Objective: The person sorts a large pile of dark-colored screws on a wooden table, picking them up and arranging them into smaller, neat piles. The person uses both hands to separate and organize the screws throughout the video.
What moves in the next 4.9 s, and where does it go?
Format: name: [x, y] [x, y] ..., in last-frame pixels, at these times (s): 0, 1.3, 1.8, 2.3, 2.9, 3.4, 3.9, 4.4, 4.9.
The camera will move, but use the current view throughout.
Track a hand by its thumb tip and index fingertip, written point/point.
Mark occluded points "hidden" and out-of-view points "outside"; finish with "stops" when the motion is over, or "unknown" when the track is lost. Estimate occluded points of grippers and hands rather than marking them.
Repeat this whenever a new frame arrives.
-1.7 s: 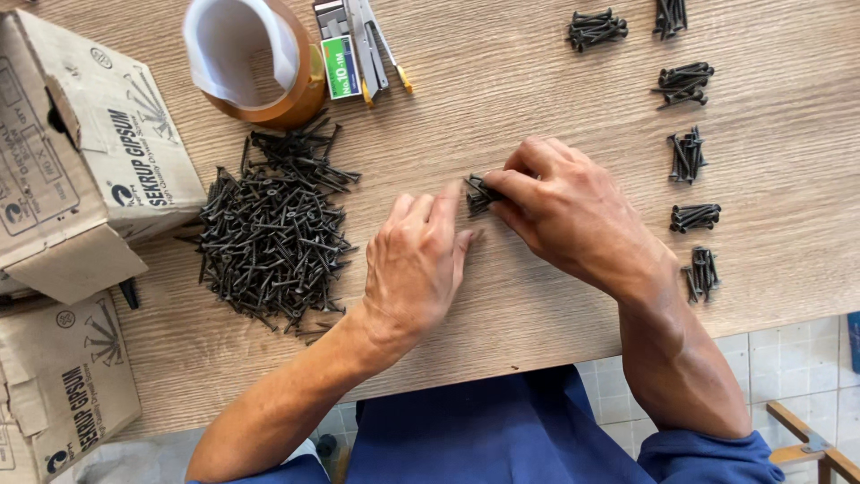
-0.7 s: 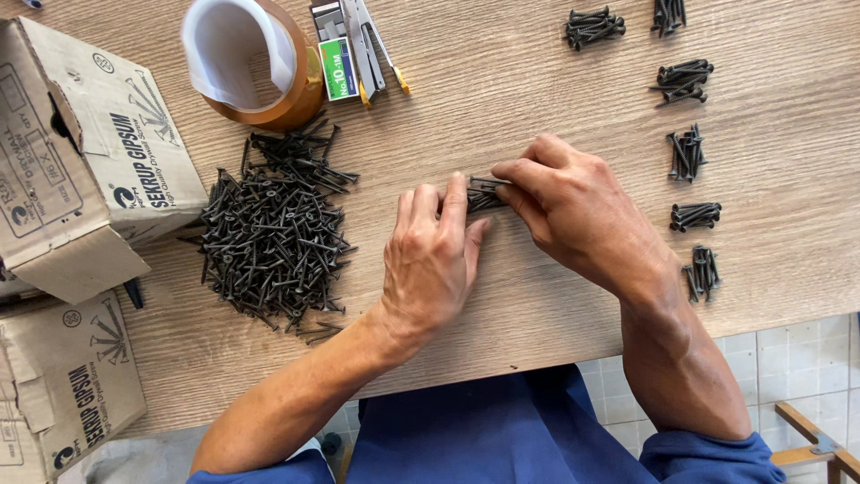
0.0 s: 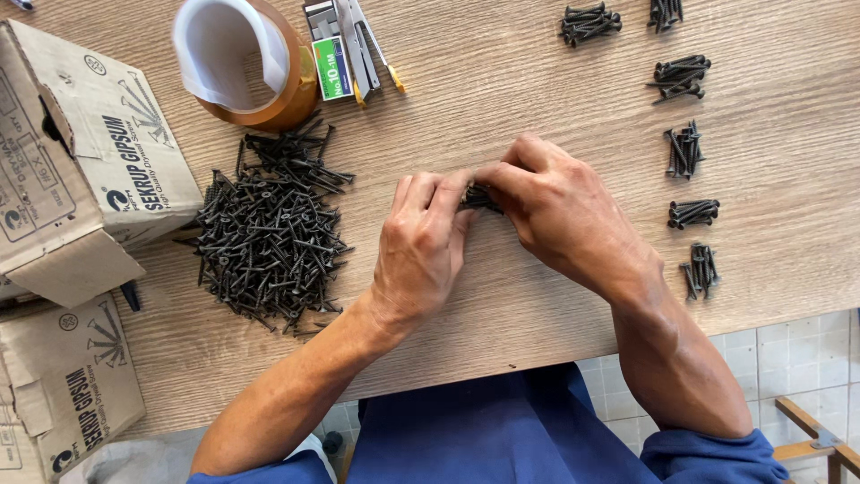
bunch of black screws: [478, 196] [598, 94] stops
bunch of black screws: hidden hidden hidden hidden hidden [352, 187] [432, 228] stops
left hand: [470, 208]/[468, 170] [561, 105]/[580, 60] [564, 110]/[572, 71] [565, 108]/[571, 73] [352, 168]/[344, 146] [317, 183]/[307, 166] [418, 254]/[400, 222] [427, 259]/[397, 221] [424, 252]/[402, 229]
right hand: [491, 191]/[470, 177] [601, 102]/[609, 87] [628, 83]/[616, 59] [629, 83]/[619, 54] [386, 199]/[387, 186] [367, 181]/[366, 176] [446, 234]/[431, 208] [438, 220]/[436, 211] [443, 213]/[430, 204]

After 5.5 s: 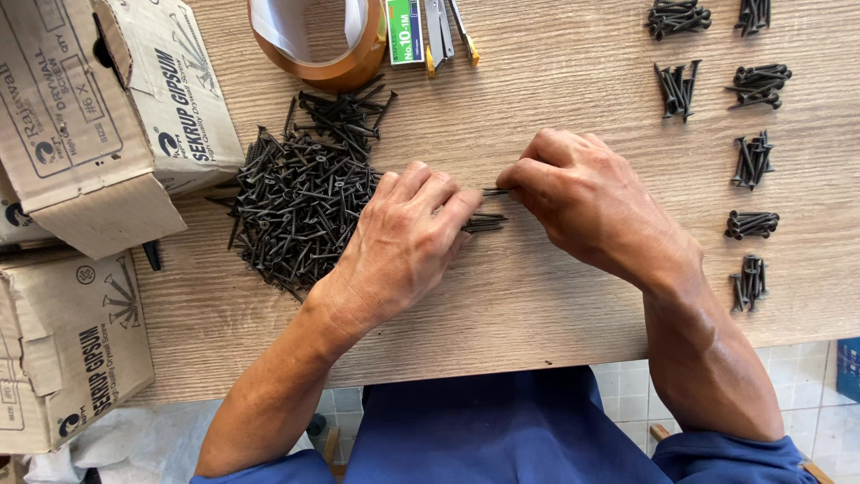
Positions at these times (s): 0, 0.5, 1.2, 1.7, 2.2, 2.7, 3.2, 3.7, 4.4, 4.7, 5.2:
left hand: [449, 216]/[472, 202] [467, 224]/[463, 211] [458, 206]/[436, 182] [355, 131]/[339, 101] [417, 139]/[401, 113] [447, 180]/[444, 148] [436, 163]/[434, 156] [436, 176]/[429, 154] [449, 188]/[436, 173] [466, 194]/[470, 195] [469, 246]/[447, 199]
right hand: [511, 187]/[502, 184] [513, 192]/[504, 184] [467, 163]/[469, 151] [381, 114]/[372, 107] [498, 127]/[483, 80] [519, 114]/[522, 110] [489, 131]/[504, 126] [508, 147]/[520, 130] [513, 178]/[520, 141] [501, 162]/[506, 144] [487, 188]/[488, 172]

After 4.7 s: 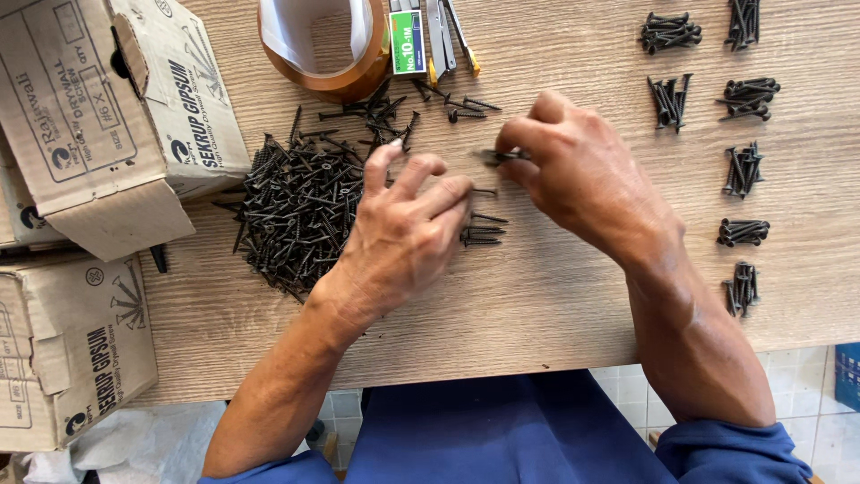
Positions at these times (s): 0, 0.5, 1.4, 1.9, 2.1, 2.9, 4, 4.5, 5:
bunch of black screws: [482, 231] [482, 231] [482, 224] [480, 221] [482, 219] [483, 218] [663, 173] [675, 171] hidden
left hand: [466, 200]/[469, 201] [468, 251]/[447, 205] [437, 231]/[464, 221] [450, 217]/[449, 223] [445, 211]/[450, 215] [461, 214]/[467, 202] [625, 226]/[645, 205] [620, 235]/[645, 203] [529, 201]/[525, 169]
right hand: [500, 169]/[504, 152] [486, 194]/[487, 179] [490, 247]/[499, 216] [501, 240]/[504, 214] [501, 239]/[503, 208] [491, 226]/[505, 212] [668, 177]/[661, 159] [674, 190]/[673, 153] [574, 195]/[575, 157]

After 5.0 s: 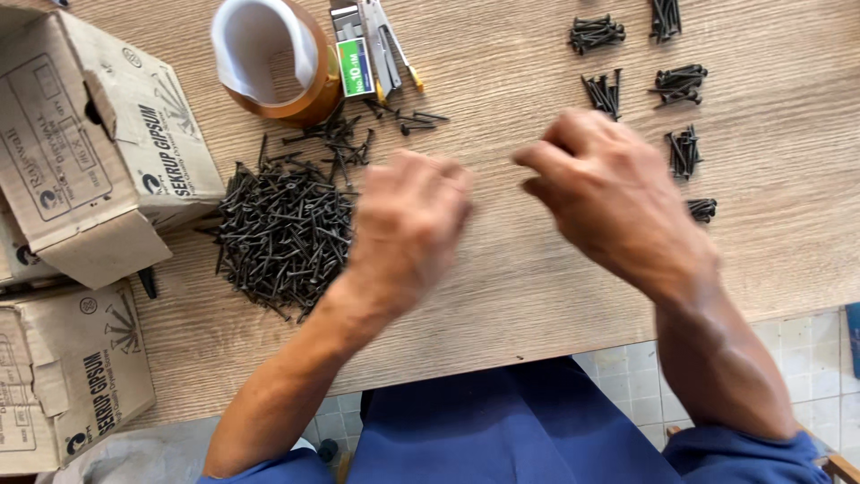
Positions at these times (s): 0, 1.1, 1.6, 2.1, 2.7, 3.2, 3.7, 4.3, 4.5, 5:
bunch of black screws: hidden [414, 185] [415, 186] [422, 192] [417, 189] [436, 223] [427, 225] stops
left hand: [478, 201]/[470, 172] [384, 179]/[394, 152] [385, 186]/[397, 178] [393, 188]/[399, 196] [393, 181]/[406, 145] [409, 221]/[415, 226] [383, 206]/[364, 190] [399, 183]/[374, 145] [377, 154]/[372, 151] [353, 164]/[362, 173]
right hand: [521, 192]/[517, 156] [430, 180]/[405, 161] [425, 183]/[401, 161] [408, 136]/[384, 121] [435, 178]/[424, 167] [433, 165]/[418, 168] [370, 163]/[350, 147] [425, 146]/[411, 133] [425, 159]/[409, 136] [434, 143]/[435, 141]

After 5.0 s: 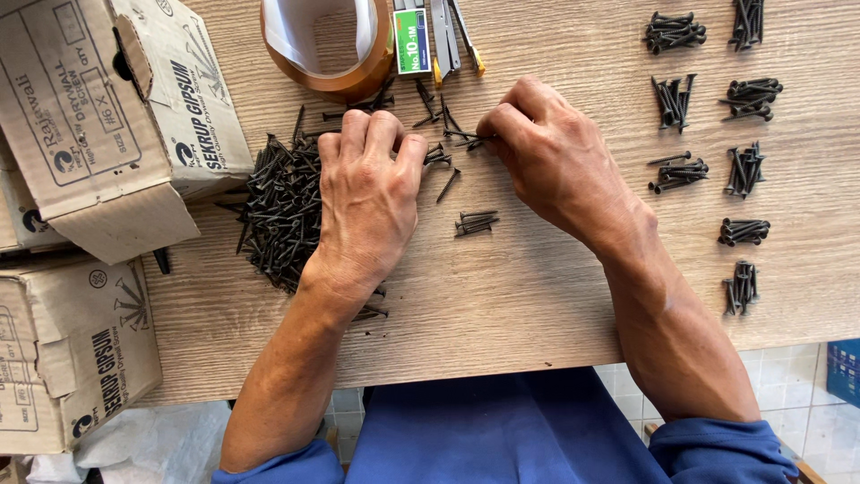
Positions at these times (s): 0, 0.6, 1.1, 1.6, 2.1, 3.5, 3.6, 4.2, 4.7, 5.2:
bunch of black screws: [476, 223] [476, 223] [476, 223] [476, 223] [479, 214] [471, 216] [476, 216] [628, 243] [673, 225] [682, 234]
left hand: [401, 149]/[410, 159] [402, 157]/[408, 164] [415, 159]/[410, 163] [476, 205]/[429, 172] [477, 229]/[462, 198] [462, 257]/[451, 255] [469, 253]/[458, 248] [620, 309]/[615, 251] [659, 287]/[662, 232] [654, 285]/[641, 229]
right hand: [489, 134]/[490, 132] [460, 187]/[461, 183] [460, 174]/[454, 176] [488, 136]/[488, 122] [494, 242]/[475, 183] [472, 222]/[491, 204] [473, 219]/[493, 205] [634, 252]/[643, 245] [691, 237]/[693, 226] [709, 231]/[708, 222]

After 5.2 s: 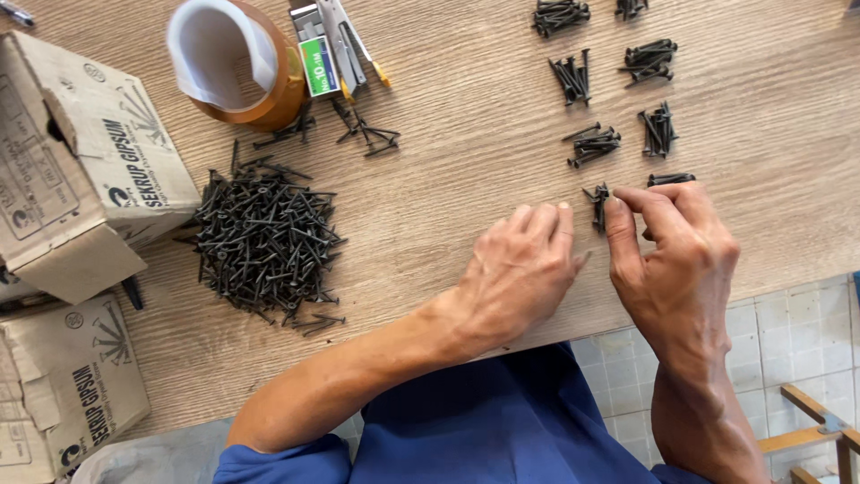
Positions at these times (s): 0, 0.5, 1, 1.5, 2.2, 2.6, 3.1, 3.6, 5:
bunch of black screws: [371, 134] [371, 134] [394, 161] [400, 167] [412, 181] [420, 186] [423, 186] [429, 211] [430, 219]
left hand: [588, 259]/[564, 206] [325, 144]/[331, 111] [334, 160]/[336, 121] [338, 176]/[357, 135] [358, 174]/[365, 153] [415, 213]/[392, 163] [414, 203]/[394, 174] [395, 214]/[405, 220] [398, 219]/[401, 227]
right hand: [616, 198]/[615, 189] [403, 156]/[392, 137] [399, 163]/[398, 151] [409, 176]/[381, 151] [408, 187]/[407, 170] [427, 188]/[406, 165] [428, 188]/[420, 171] [367, 146]/[343, 125] [396, 141]/[371, 125]

